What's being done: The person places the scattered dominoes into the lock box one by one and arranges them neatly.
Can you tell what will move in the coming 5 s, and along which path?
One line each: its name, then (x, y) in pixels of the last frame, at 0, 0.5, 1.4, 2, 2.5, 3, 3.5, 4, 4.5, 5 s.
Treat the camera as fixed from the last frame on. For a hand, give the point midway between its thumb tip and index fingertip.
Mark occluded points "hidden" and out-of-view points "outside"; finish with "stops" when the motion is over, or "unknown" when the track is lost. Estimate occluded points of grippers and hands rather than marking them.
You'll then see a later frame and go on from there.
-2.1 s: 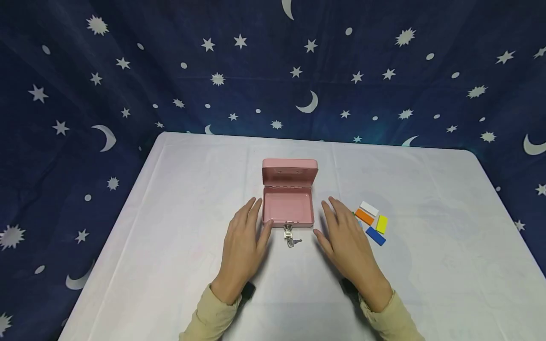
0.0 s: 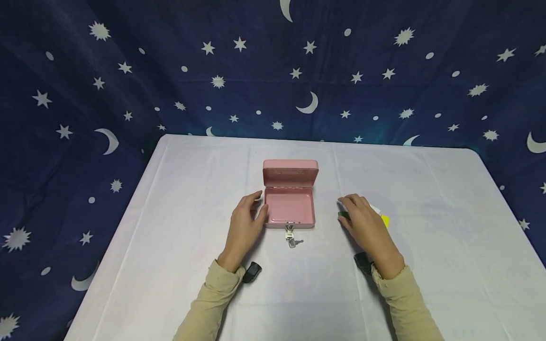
green domino: (344, 215) (344, 215) (346, 215) (345, 215) (340, 213) (336, 210) (327, 208) (316, 204) (306, 202) (298, 202)
right hand: (343, 210) (343, 214) (345, 217) (344, 217) (341, 214) (334, 212) (325, 210) (313, 207) (303, 205) (295, 204)

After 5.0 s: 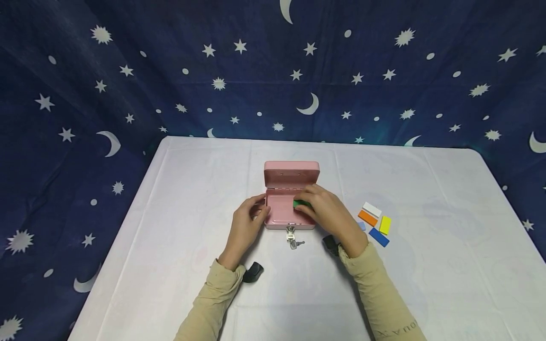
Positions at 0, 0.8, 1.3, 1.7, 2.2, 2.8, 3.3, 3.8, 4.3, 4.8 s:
right hand: (296, 205) (287, 207) (287, 208) (287, 208) (288, 207) (295, 207) (307, 211) (317, 214) (324, 217) (332, 219)

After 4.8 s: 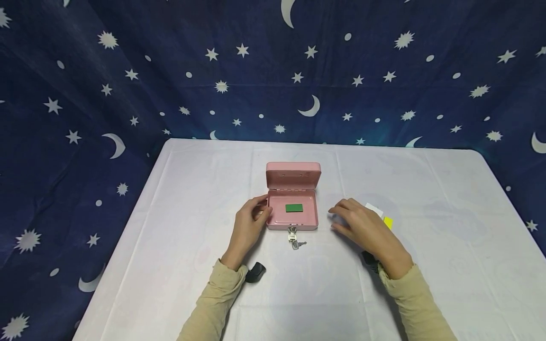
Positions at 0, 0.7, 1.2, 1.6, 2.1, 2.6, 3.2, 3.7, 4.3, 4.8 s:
light blue domino: (357, 227) (357, 227) (357, 227) (355, 227) (354, 227) (350, 224) (339, 221) (330, 218) (325, 215) (317, 215)
right hand: (334, 220) (345, 227) (350, 230) (353, 232) (352, 232) (347, 227) (337, 222) (327, 220) (321, 219) (313, 217)

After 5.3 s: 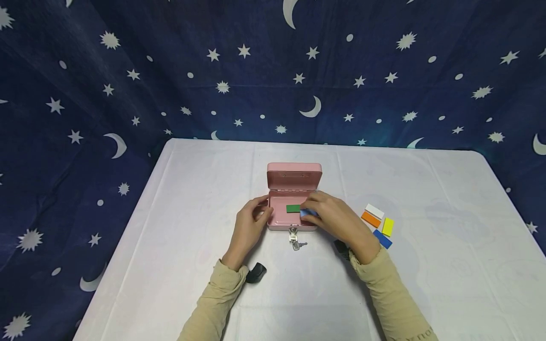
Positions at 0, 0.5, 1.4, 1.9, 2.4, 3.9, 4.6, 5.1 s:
right hand: (304, 216) (297, 216) (293, 217) (293, 217) (298, 214) (333, 213) (348, 215) (358, 216)

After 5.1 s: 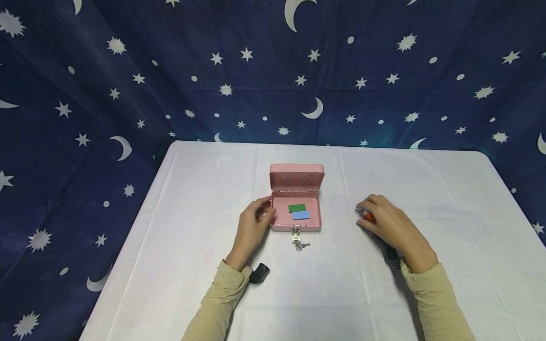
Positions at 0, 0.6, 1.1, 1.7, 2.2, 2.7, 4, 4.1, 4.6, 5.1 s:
orange domino: (369, 217) (369, 217) (371, 218) (370, 218) (366, 217) (359, 212) (329, 210) (328, 209) (315, 210) (305, 210)
right hand: (361, 216) (368, 218) (370, 219) (371, 220) (367, 219) (359, 214) (327, 211) (325, 211) (313, 211) (303, 213)

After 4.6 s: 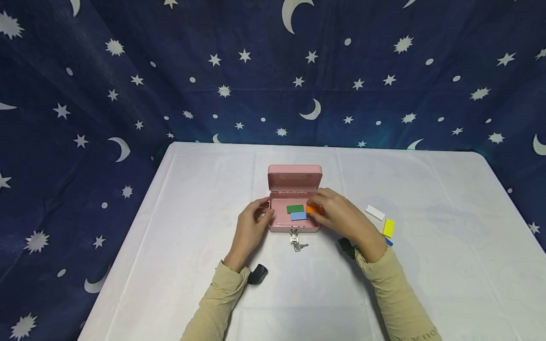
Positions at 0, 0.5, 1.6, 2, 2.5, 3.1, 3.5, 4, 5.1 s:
orange domino: (313, 210) (302, 211) (290, 214) stops
right hand: (311, 211) (301, 213) (288, 215) (286, 215) (287, 215) (296, 214) (306, 212) (321, 208) (350, 212)

